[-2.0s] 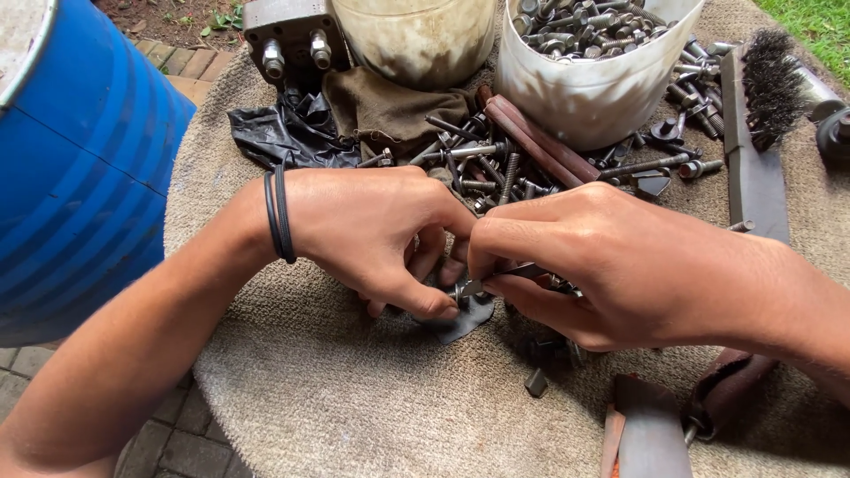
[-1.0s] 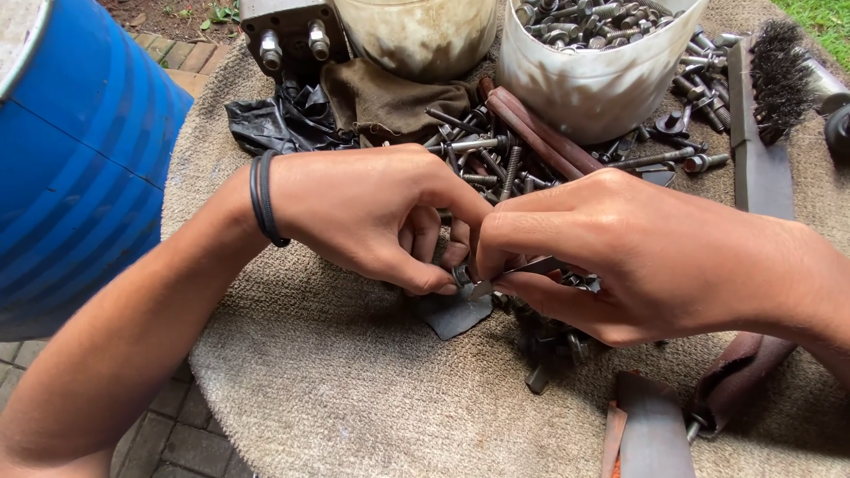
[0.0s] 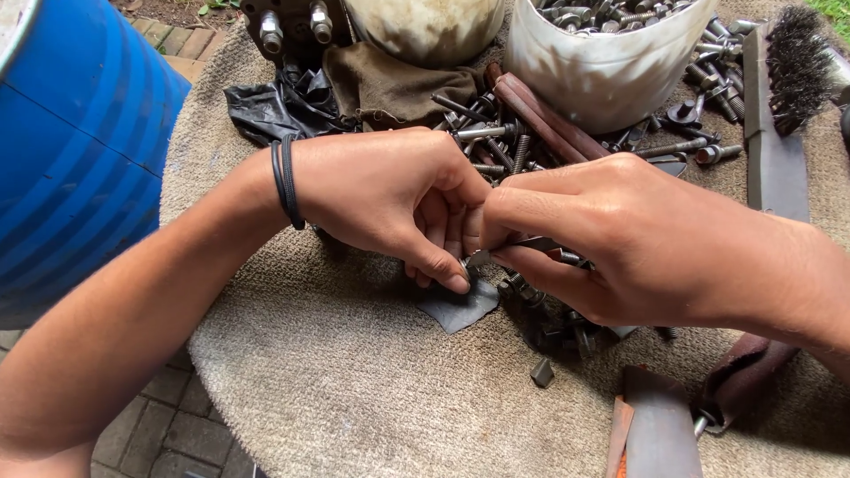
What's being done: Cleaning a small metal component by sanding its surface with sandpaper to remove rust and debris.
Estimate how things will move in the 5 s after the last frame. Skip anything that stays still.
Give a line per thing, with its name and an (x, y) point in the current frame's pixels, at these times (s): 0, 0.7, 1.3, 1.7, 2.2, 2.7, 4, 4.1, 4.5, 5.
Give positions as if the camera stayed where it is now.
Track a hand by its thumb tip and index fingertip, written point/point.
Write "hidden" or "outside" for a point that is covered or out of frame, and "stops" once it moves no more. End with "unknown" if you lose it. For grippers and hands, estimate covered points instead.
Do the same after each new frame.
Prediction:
thin metal scraper blade: (521, 246) (521, 249) (519, 247) (519, 248) (518, 250) (520, 257) (542, 221) (544, 219) (551, 213) (495, 239)
left hand: (467, 296)/(453, 264) (469, 296)/(463, 271) (469, 295)/(458, 265) (468, 294)/(459, 268) (469, 295)/(460, 271) (467, 294)/(457, 262) (447, 290)/(460, 256) (447, 293)/(459, 254) (445, 296)/(452, 262) (454, 294)/(453, 261)
right hand: (504, 262)/(493, 247) (505, 258)/(507, 253) (509, 256)/(500, 248) (507, 258)/(494, 251) (508, 261)/(494, 255) (510, 271)/(494, 260) (531, 247)/(535, 241) (532, 244)/(529, 237) (535, 232)/(535, 222) (511, 237)/(503, 235)

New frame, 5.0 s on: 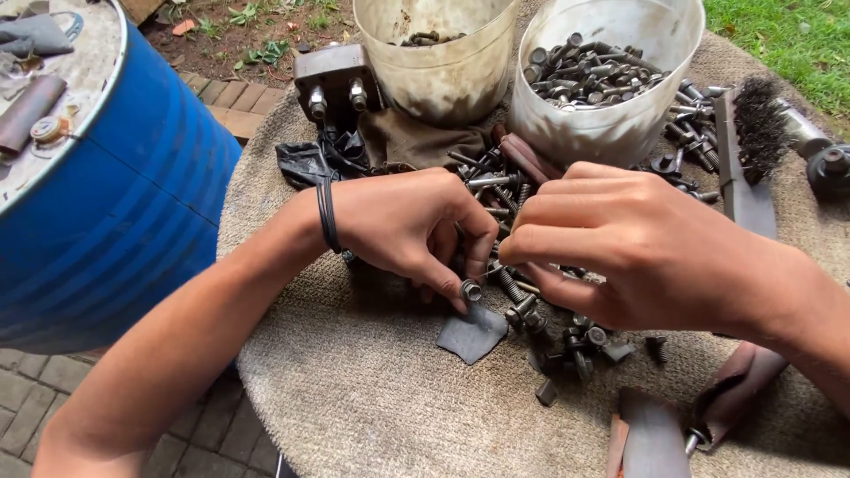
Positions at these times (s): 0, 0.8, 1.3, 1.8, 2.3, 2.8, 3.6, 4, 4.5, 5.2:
left hand: (468, 315)/(468, 287) (471, 297)/(471, 287) stops

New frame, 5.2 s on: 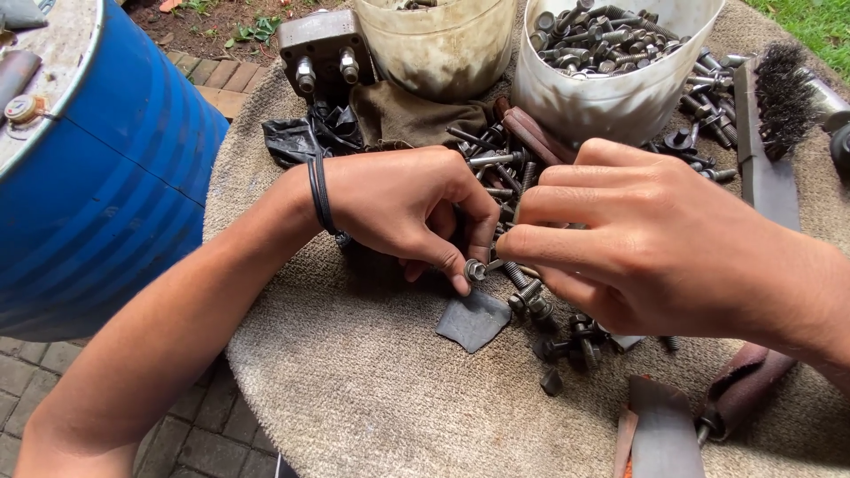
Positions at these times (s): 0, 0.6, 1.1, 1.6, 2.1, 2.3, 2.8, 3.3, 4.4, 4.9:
small metal flange bolt: (475, 270) (475, 269) (474, 269) (476, 269) (468, 272) (465, 273) (462, 275) (460, 276) stops
thin metal scraper blade: (498, 263) (495, 255) (496, 256) (504, 256) (496, 261) (495, 263) (491, 268) (486, 268) (486, 273) (488, 281)
left hand: (469, 284)/(469, 273) (467, 283)/(468, 270) (468, 284)/(461, 264) (469, 302)/(458, 260) (463, 311)/(457, 264) (463, 311)/(463, 272) (458, 310)/(457, 270) (456, 313)/(457, 276) (458, 312)/(463, 283) (457, 315)/(469, 285)
right hand: (528, 249)/(511, 256) (526, 243)/(511, 250) (523, 242)/(507, 248) (524, 248)/(515, 242) (520, 256)/(503, 246) (518, 259)/(502, 251) (514, 269)/(499, 261) (514, 268)/(499, 257) (516, 274)/(497, 265) (517, 281)/(491, 274)

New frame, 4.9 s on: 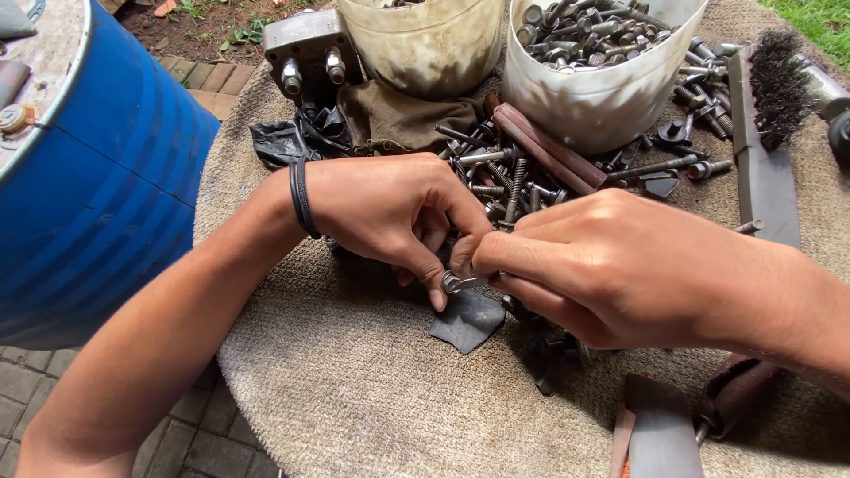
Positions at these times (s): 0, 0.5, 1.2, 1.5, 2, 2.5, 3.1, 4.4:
left hand: (448, 317)/(460, 287) (445, 317)/(473, 286) (450, 317)/(470, 292) (449, 318)/(460, 288) (453, 314)/(449, 290) (454, 316)/(446, 294) stops
right hand: (507, 281)/(481, 274) (509, 278)/(479, 273) (507, 280)/(486, 281) (504, 278)/(475, 271) (506, 264)/(483, 272) (537, 275)/(488, 279) (531, 277)/(484, 281) (512, 272)/(486, 281)

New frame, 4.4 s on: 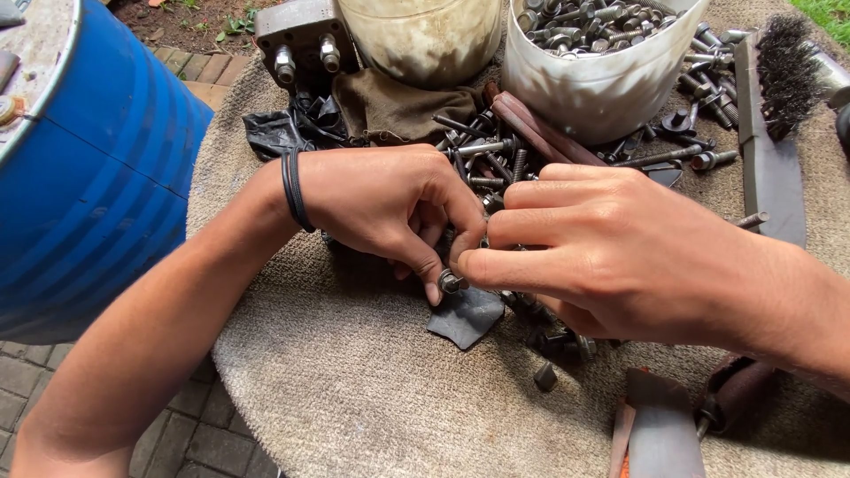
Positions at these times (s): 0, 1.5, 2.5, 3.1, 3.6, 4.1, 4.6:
thin metal scraper blade: (462, 281) (457, 274) (455, 264) (458, 265) (454, 264) stops
left hand: (448, 309)/(438, 282) (446, 310)/(437, 280) (441, 309)/(482, 272) (441, 313)/(503, 268) (434, 317)/(479, 284) (435, 319)/(488, 279) (436, 319)/(479, 285)
right hand: (511, 264)/(484, 273) (529, 263)/(485, 270) (522, 247)/(474, 251) (541, 253)/(478, 256) (521, 241)/(470, 251) (531, 242)/(465, 244) (531, 241)/(467, 250)

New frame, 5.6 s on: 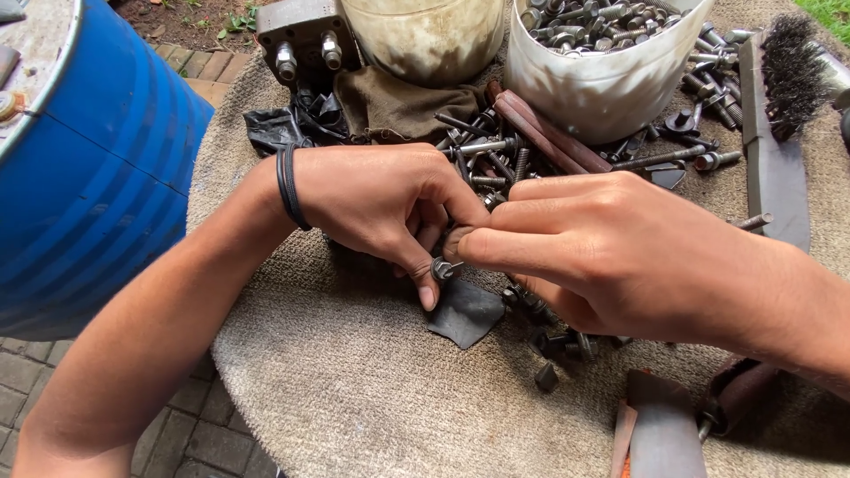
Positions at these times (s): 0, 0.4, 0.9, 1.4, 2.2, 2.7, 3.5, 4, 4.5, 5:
left hand: (437, 320)/(472, 281) (438, 318)/(475, 280) (435, 314)/(496, 269) (435, 317)/(483, 279) (436, 320)/(474, 278) (436, 320)/(477, 279) (436, 323)/(461, 270) (439, 320)/(460, 270) (440, 319)/(449, 267) (442, 316)/(449, 268)
right hand: (530, 256)/(475, 258) (544, 244)/(471, 252) (503, 244)/(476, 242) (500, 250)/(473, 247) (524, 254)/(466, 253) (522, 255)/(464, 250) (517, 256)/(473, 255) (513, 258)/(473, 253) (516, 256)/(481, 256) (522, 253)/(477, 250)

